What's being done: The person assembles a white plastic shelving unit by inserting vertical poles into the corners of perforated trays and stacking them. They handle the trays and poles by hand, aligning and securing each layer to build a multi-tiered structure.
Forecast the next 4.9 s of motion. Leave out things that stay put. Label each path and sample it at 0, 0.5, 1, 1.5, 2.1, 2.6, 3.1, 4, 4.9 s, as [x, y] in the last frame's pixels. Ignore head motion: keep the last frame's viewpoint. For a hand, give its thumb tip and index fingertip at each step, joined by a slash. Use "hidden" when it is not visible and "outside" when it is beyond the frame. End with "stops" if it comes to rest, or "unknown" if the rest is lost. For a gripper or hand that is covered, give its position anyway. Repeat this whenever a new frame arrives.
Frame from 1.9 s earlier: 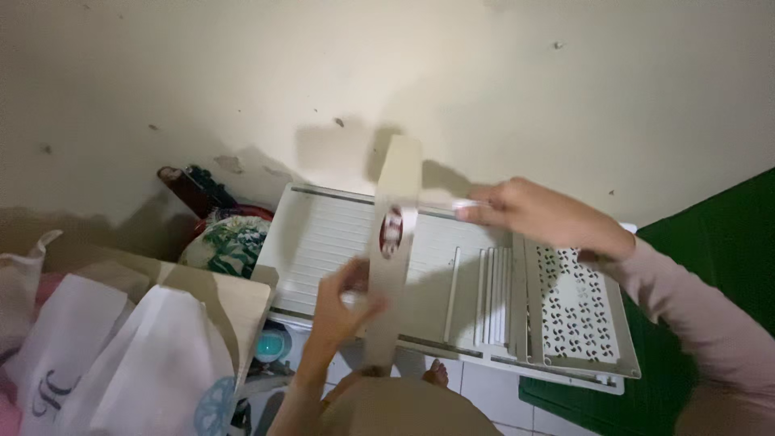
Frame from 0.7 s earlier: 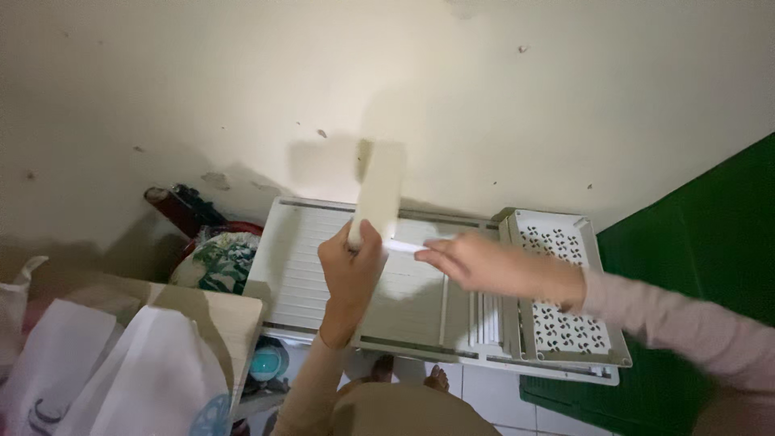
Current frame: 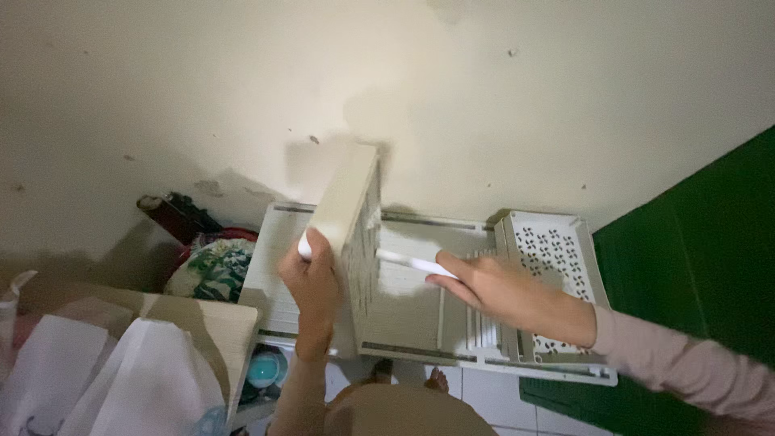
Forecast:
white perforated tray with red sticker: [351, 236] [351, 227] [370, 225] [377, 228] [438, 298] [529, 294] [554, 282] stops
white plastic pole: [460, 275] [467, 277] [446, 298] [449, 295] hidden hidden [438, 299] stops
left hand: [318, 230]/[336, 253] [328, 243]/[336, 250] [335, 246]/[344, 252] [353, 255]/[354, 275] [468, 402]/[460, 378] [527, 408]/[517, 386] [546, 364]/[550, 358] [533, 364]/[534, 356] [534, 364]/[535, 360]
right hand: [437, 286]/[440, 282] [466, 257]/[466, 256] [446, 281]/[451, 278] [444, 258]/[458, 259] [519, 287]/[501, 285] [598, 347]/[584, 328] [615, 324]/[609, 305] [614, 332]/[617, 328] [600, 318]/[604, 318]

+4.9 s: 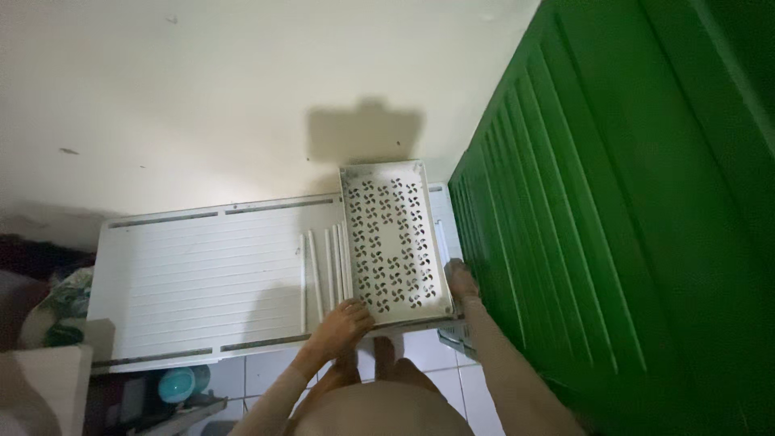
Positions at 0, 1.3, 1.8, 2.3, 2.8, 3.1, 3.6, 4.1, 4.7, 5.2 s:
white perforated tray with red sticker: [391, 242] [392, 242] [365, 244] [365, 244] [365, 244] [365, 244] [365, 244] [365, 244] [365, 238] [369, 239]
white plastic pole: [303, 282] [303, 282] [303, 282] [284, 285] [284, 285] [279, 283] [268, 279] [283, 280] stops
bunch of white plastic poles: [442, 248] [458, 241] [393, 228] [306, 280] [309, 279] [298, 278] [297, 276] [297, 274] [304, 271] [304, 271]
left hand: [367, 328]/[370, 324] [382, 333]/[381, 315] [274, 289]/[268, 279] [255, 281]/[256, 276] [268, 277]/[262, 274] [271, 280]/[257, 259] [268, 279]/[265, 248] [280, 296]/[279, 273] [336, 264]/[323, 252] [335, 267]/[331, 258]
right hand: [440, 264]/[450, 262] [453, 258]/[456, 255] [369, 253]/[393, 255] [282, 290]/[301, 282] [284, 286]/[306, 265] [299, 287]/[318, 268] [294, 299]/[290, 274] [285, 305]/[287, 290] [412, 261]/[423, 255] [419, 256]/[427, 251]

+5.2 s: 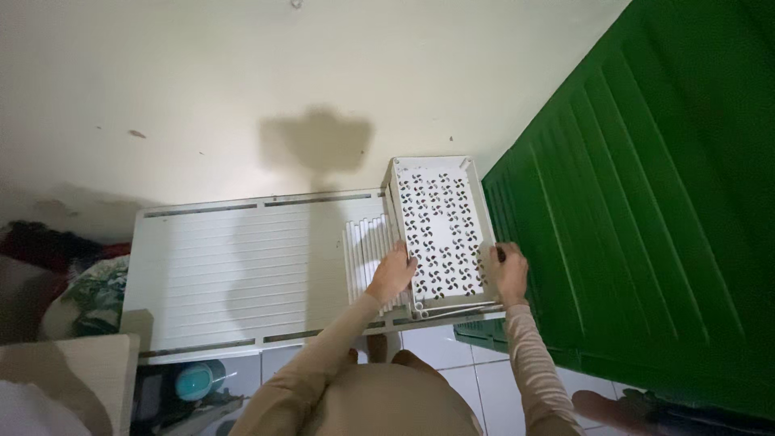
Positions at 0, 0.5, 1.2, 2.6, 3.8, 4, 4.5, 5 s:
white perforated tray with red sticker: [442, 233] [438, 226] [253, 247] [196, 289] [194, 266] [186, 264] [182, 263] [157, 267]
white plastic pole: [348, 272] [348, 272] [348, 272] [348, 272] [336, 275] [340, 270] [311, 230] [276, 263]
left hand: [414, 258]/[407, 251] [398, 259]/[388, 259] [196, 295]/[207, 269] [195, 255]/[160, 247] [171, 274]/[134, 271] [165, 274]/[133, 260] [183, 285]/[164, 269] [175, 304]/[143, 274]
right hand: [493, 249]/[498, 245] [500, 250]/[502, 246] [317, 252]/[318, 241] [239, 360]/[248, 308] [333, 290]/[352, 276] [334, 281]/[350, 275] [335, 253]/[336, 271] [308, 275]/[324, 273]

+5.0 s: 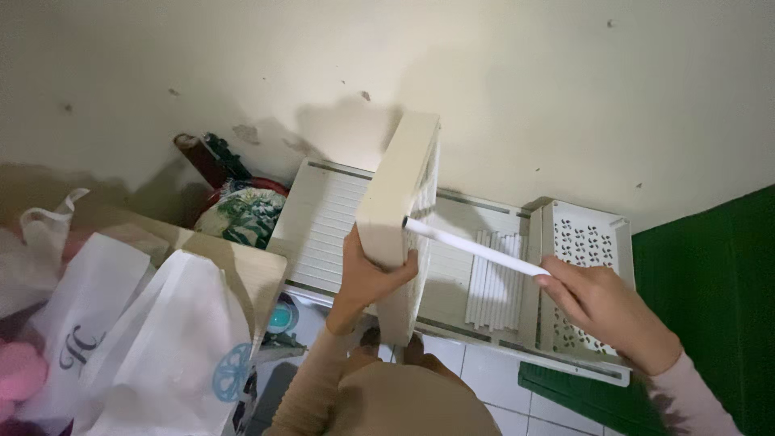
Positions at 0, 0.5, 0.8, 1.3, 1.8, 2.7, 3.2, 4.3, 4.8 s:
white perforated tray with red sticker: [402, 218] [409, 222] [407, 221] [413, 222] [413, 208] [393, 226] [399, 236] [399, 241] [398, 245]
white plastic pole: hidden hidden hidden hidden hidden [477, 273] [475, 271] [544, 214] [528, 213]
white plastic pole: [496, 257] [517, 252] [515, 253] [521, 255] [544, 267] [494, 310] [504, 316] [483, 345] [485, 361]
left hand: [415, 257]/[397, 221] [419, 261]/[402, 217] [423, 265]/[404, 214] [428, 267]/[415, 220] [424, 265]/[404, 204] [400, 164]/[407, 166] [403, 177]/[409, 183] [413, 180]/[420, 188] [417, 186]/[424, 192]
right hand: [536, 282]/[542, 284] [577, 277]/[598, 262] [583, 285]/[604, 259] [572, 281]/[561, 285] [531, 276]/[552, 272] [520, 289]/[518, 286] [463, 277]/[481, 274] [555, 230]/[555, 225] [545, 235]/[555, 225]

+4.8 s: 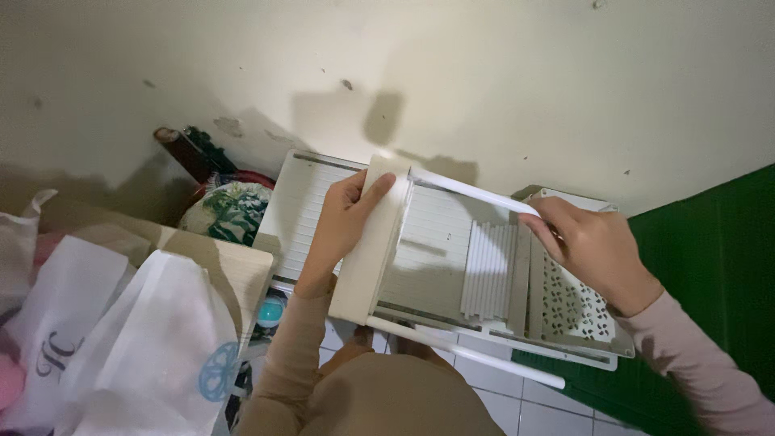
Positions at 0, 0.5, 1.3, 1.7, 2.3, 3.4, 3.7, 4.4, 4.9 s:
white perforated tray with red sticker: [373, 240] [374, 245] [392, 230] [387, 240] [377, 210] [374, 196] [368, 203] [400, 182] [406, 195]
white plastic pole: [503, 201] [502, 198] [514, 244] [507, 281] [471, 336] [444, 327] [435, 337] [431, 333] [442, 354]
white plastic pole: [464, 352] [472, 361] [461, 345] [476, 349] [462, 274] [439, 246] [433, 256] [460, 254] [467, 267]
white plastic pole: [467, 268] [467, 268] [467, 268] [467, 268] [467, 268] [474, 259] [470, 259] [532, 199] [537, 232]
left hand: [389, 178]/[398, 184] [394, 184]/[400, 194] [404, 244]/[405, 239] [361, 161]/[388, 185] [375, 134]/[378, 144] [380, 160]/[376, 157] [382, 152]/[374, 164] [390, 162]/[391, 171] [399, 179]/[398, 192]
right hand: [521, 222]/[531, 213] [529, 215]/[544, 203] [504, 247]/[499, 261] [473, 293]/[483, 281] [454, 342]/[461, 329] [464, 261]/[475, 257] [460, 253]/[469, 250] [546, 213]/[533, 226] [528, 245]/[539, 246]

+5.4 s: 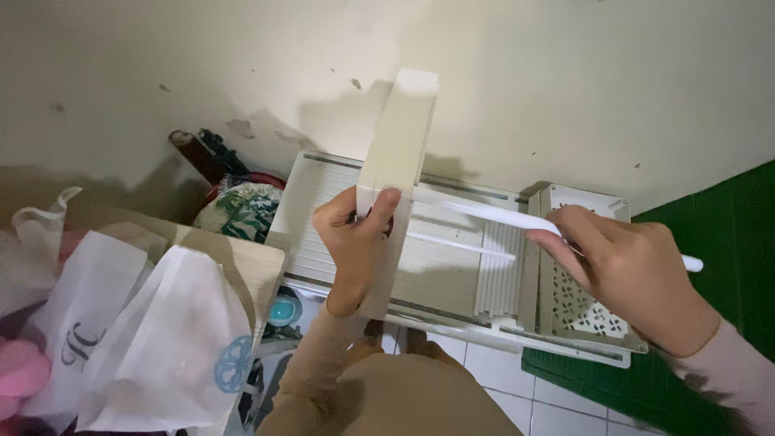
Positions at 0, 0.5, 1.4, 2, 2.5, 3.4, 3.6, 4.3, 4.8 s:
white perforated tray with red sticker: [395, 188] [385, 184] [389, 192] [383, 213] [372, 216] [382, 213] [380, 214] [386, 226] [377, 244]
white plastic pole: [451, 334] [454, 318] [460, 311] [476, 267] [459, 248] [462, 240] [467, 243] [473, 257] [460, 264]
white plastic pole: [460, 245] [460, 228] [465, 203] [468, 188] [459, 171] [472, 161] [475, 163] [506, 176] hidden
white plastic pole: [545, 226] [559, 210] [525, 223] [492, 283] [476, 294] [471, 307] [471, 312] [477, 350] [488, 368]
white plastic pole: [481, 269] [481, 269] [481, 269] [481, 269] [481, 269] [476, 263] [479, 258] [531, 198] [548, 201]
left hand: [395, 189]/[391, 203] [393, 193]/[385, 210] [385, 208]/[386, 219] [389, 162]/[385, 159] [374, 168]/[375, 160] [377, 164]/[379, 171] [375, 160]/[378, 169] [390, 173]/[393, 171] [397, 191]/[402, 183]
right hand: [538, 242]/[567, 234] [536, 224]/[569, 209] [495, 230]/[497, 233] [545, 251]/[532, 256] [483, 272]/[484, 269] [473, 266]/[486, 264] [478, 263]/[485, 262] [536, 217]/[555, 218] [550, 212]/[576, 204]

